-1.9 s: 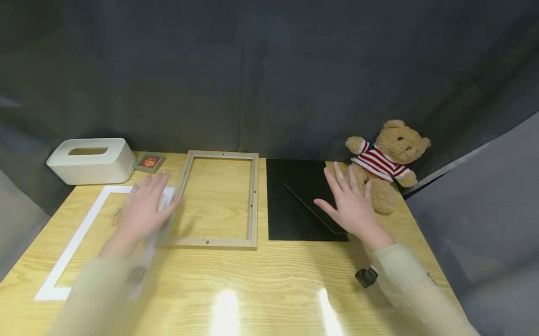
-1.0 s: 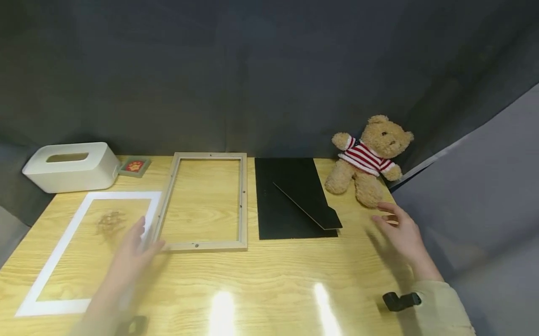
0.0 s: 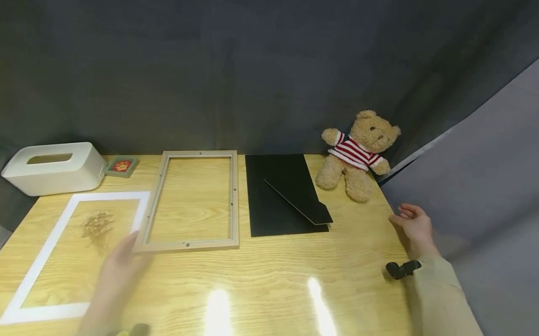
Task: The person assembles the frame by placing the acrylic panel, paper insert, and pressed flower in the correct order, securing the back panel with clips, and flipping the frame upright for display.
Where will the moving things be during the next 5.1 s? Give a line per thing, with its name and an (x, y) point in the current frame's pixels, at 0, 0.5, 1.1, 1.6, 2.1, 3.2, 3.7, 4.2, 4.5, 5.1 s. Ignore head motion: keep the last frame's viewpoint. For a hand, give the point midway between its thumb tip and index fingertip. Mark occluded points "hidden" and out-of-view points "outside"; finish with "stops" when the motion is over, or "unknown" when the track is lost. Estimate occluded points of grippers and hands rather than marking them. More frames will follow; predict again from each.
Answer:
clear acrylic panel: (366, 259) (368, 260) (377, 260) (382, 258) hidden (292, 194) (236, 182) (199, 187) (197, 188) (193, 186)
right hand: (400, 208) (400, 210) (403, 202) (404, 197) unknown

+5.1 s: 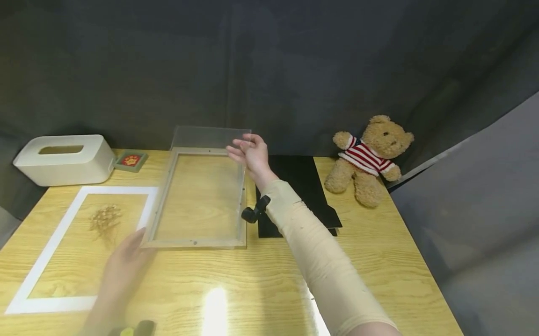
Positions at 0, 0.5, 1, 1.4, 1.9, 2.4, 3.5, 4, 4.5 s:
clear acrylic panel: (202, 185) (206, 187) (205, 191) (203, 193) stops
right hand: (250, 140) (253, 144) (250, 147) (246, 147) (244, 148) (246, 151) (259, 195) (252, 220) (253, 218)

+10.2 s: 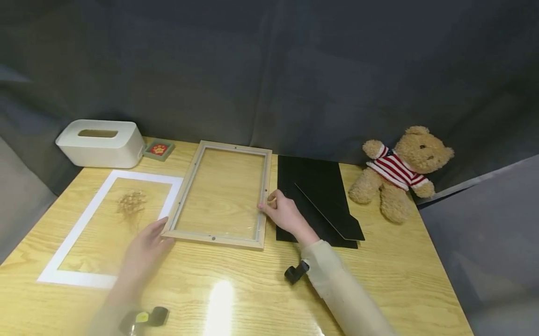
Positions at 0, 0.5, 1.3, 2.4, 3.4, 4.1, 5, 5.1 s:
right hand: (271, 201) (271, 203) (271, 227) (270, 227) (265, 217) (267, 214) (265, 209) (265, 209)

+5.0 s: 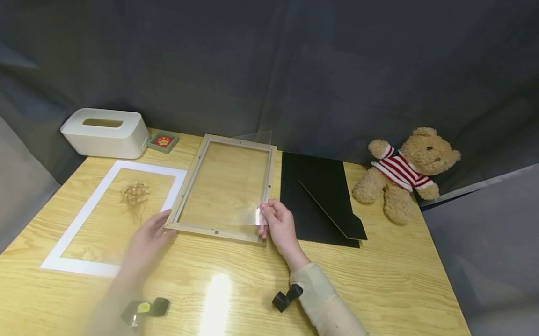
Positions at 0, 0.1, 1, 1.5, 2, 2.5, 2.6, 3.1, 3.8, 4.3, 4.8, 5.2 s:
right hand: (269, 205) (269, 205) (267, 203) (263, 210) (267, 221) (273, 210) (273, 213) (269, 225) unknown

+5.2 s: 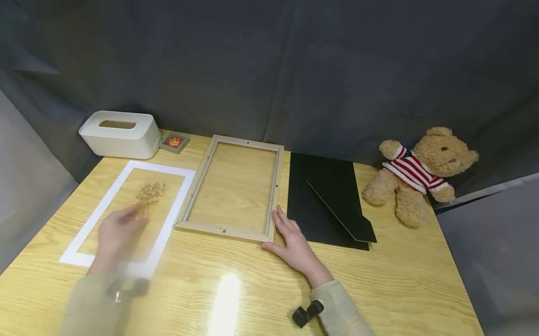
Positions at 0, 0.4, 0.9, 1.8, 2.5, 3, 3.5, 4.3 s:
dried pressed flower sprig: (150, 194) (150, 195) (150, 195) (160, 199) stops
left hand: (155, 208) (155, 209) (157, 207) (156, 210) (156, 210) (157, 210) (139, 209) (107, 218)

